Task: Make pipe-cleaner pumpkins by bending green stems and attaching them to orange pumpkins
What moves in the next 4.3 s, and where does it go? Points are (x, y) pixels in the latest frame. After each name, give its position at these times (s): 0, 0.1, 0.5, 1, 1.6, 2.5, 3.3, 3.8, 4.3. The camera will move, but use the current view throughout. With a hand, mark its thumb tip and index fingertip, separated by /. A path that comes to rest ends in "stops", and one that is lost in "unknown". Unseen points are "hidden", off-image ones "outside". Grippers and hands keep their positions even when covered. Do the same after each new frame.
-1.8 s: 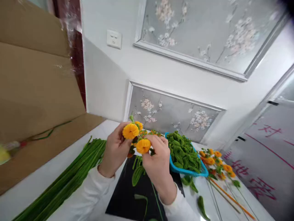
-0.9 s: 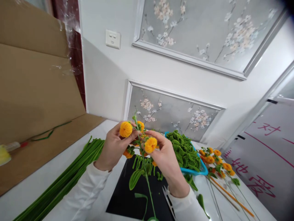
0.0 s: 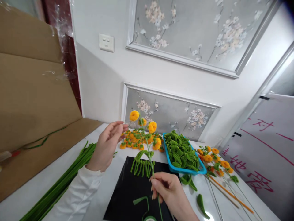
orange pipe-cleaner pumpkin branch: (147, 140) (152, 136) (151, 134) (143, 138) (154, 133) (165, 134) (167, 136) (168, 136) (159, 129)
left hand: (124, 126)/(125, 124) (125, 127)/(125, 125) (128, 129)/(136, 130) (128, 131)/(134, 130) (149, 147)/(150, 142) (165, 163)/(164, 175) (167, 164)/(165, 178) (166, 163)/(166, 177) (161, 157)/(160, 169)
right hand: (151, 180)/(148, 185) (153, 175)/(151, 181) (158, 173)/(155, 174) (157, 177)/(153, 178) (161, 171)/(157, 171) (186, 154)/(187, 142) (178, 152)/(176, 141) (181, 146)/(172, 141) (184, 147)/(181, 134)

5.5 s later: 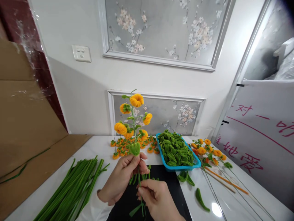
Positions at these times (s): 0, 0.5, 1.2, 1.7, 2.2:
orange pipe-cleaner pumpkin branch: (135, 130) (136, 130) (155, 132) (155, 136) (151, 133)
left hand: (141, 156)/(146, 166) (142, 155)/(145, 167) (147, 163)/(148, 178) (140, 164)/(142, 173) (140, 161)/(140, 168)
right hand: (141, 188)/(138, 197) (156, 170)/(151, 177) (167, 132)/(163, 130) (166, 131)/(164, 131) (175, 133)/(172, 128)

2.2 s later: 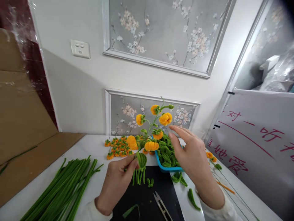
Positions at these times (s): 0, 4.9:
orange pipe-cleaner pumpkin branch: (149, 134) (214, 145)
right hand: (173, 134)/(170, 130) (238, 179)/(232, 175)

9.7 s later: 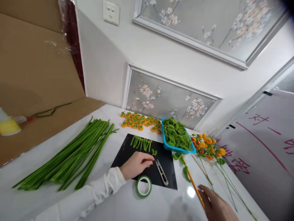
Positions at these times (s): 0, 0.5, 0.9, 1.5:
metal thread snips: (162, 173) (162, 173) (172, 172) (180, 174)
left hand: (152, 162)/(155, 163) (136, 147)/(138, 145) (143, 153)/(147, 151) (145, 151)/(149, 148)

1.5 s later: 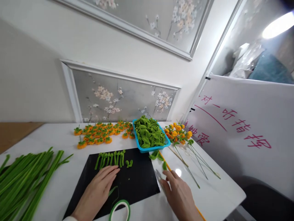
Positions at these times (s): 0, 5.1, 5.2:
metal thread snips: (161, 180) (165, 195) (165, 195)
left hand: (114, 177)/(120, 170) (90, 204)/(98, 199) (87, 210)/(96, 203)

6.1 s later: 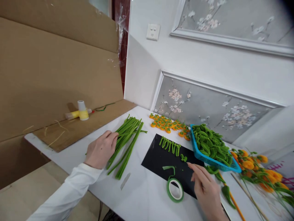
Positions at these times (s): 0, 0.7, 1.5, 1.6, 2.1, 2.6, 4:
bundle of long green pipe cleaners: (120, 145) (118, 141) (119, 134) stops
left hand: (116, 136)/(118, 135) (132, 152)/(138, 150) (131, 144)/(141, 143) (142, 144)/(149, 144) (161, 160)/(160, 161) (181, 204)/(168, 220) (180, 183)/(176, 175)
right hand: (200, 176)/(189, 166) (197, 176)/(188, 167) (197, 175)/(185, 166) (197, 173)/(185, 164) (215, 180)/(210, 168) outside (216, 208)/(206, 192)

